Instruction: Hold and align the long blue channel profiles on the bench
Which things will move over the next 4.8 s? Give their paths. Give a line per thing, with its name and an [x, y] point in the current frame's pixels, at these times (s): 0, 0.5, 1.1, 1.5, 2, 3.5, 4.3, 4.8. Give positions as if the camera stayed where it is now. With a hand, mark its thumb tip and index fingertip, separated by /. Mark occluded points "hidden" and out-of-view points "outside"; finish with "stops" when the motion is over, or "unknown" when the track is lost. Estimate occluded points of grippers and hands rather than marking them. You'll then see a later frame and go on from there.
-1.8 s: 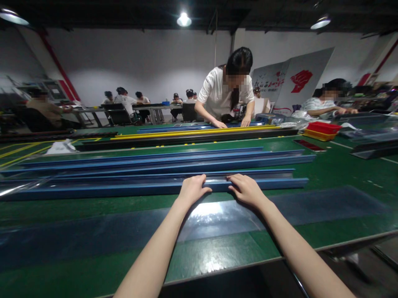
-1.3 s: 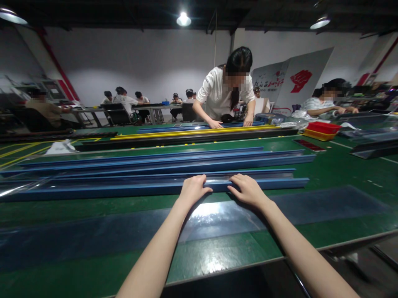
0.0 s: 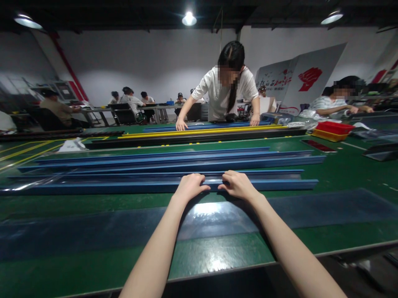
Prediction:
long blue channel profile: [158, 185] [166, 184] stops
right hand: [218, 186]/[224, 185] [233, 184]/[238, 184] [228, 187]/[228, 182] [227, 186]/[224, 179] [227, 186]/[224, 179] [221, 185]/[226, 185] [222, 185]/[225, 182] [221, 185]/[229, 181]

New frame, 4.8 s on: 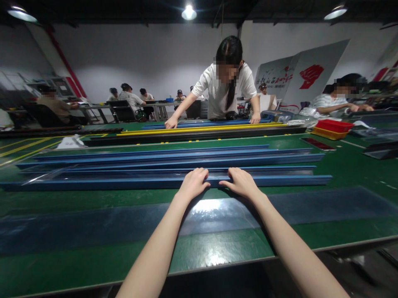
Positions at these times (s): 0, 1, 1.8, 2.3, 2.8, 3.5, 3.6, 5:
long blue channel profile: [167, 181] [167, 182] [168, 181] [166, 182] [169, 181] [182, 181] [181, 181] [196, 180]

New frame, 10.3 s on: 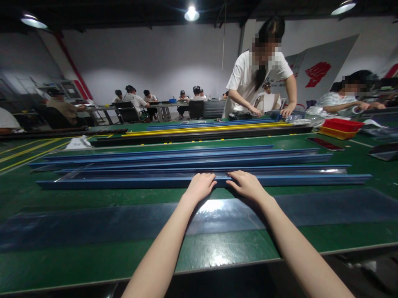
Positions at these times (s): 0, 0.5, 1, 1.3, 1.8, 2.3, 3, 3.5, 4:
long blue channel profile: [203, 180] [204, 180] [205, 180] [203, 179] [220, 181] [220, 180] [222, 180] [232, 180] [232, 181]
left hand: [216, 183]/[215, 180] [213, 183]/[210, 181] [208, 183]/[203, 181] [209, 183]/[204, 180] [213, 186]/[208, 182] stops
right hand: [228, 182]/[228, 178] [223, 182]/[224, 180] [219, 181]/[222, 182] [220, 181]/[223, 183] [235, 181]/[238, 184] [223, 184]/[229, 182] [228, 182]/[236, 183] [235, 181]/[243, 183] [228, 182]/[230, 180]

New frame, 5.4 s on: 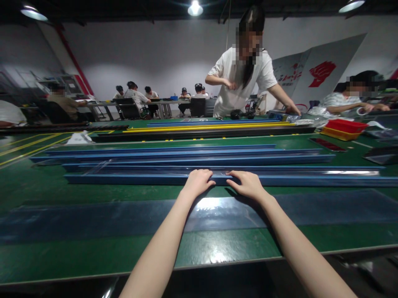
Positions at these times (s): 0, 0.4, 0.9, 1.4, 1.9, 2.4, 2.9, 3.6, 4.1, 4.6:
long blue channel profile: [234, 178] [234, 178] [234, 178] [234, 178] [234, 178] [234, 178] [234, 178] [234, 178] [241, 179] [251, 178]
right hand: [228, 180]/[227, 176] [228, 181]/[227, 175] [229, 181]/[226, 174] [229, 179]/[231, 179] [229, 180]/[232, 181] [229, 179]/[234, 179] [228, 179]/[234, 180] [225, 178]/[230, 179] [236, 178]/[241, 179] [242, 177]/[247, 178]

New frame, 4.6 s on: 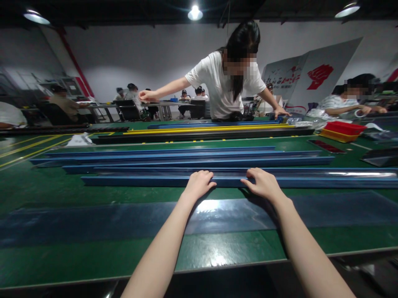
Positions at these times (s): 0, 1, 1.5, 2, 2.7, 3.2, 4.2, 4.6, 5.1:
long blue channel profile: [251, 180] [257, 180] [261, 180] stops
right hand: [242, 179]/[248, 180] [237, 178]/[242, 180] [240, 179]/[245, 180] [238, 180]/[240, 180] [230, 183]/[229, 179] [230, 182]/[229, 179] [230, 183]/[227, 178] [230, 182]/[231, 181] [230, 182]/[233, 182]

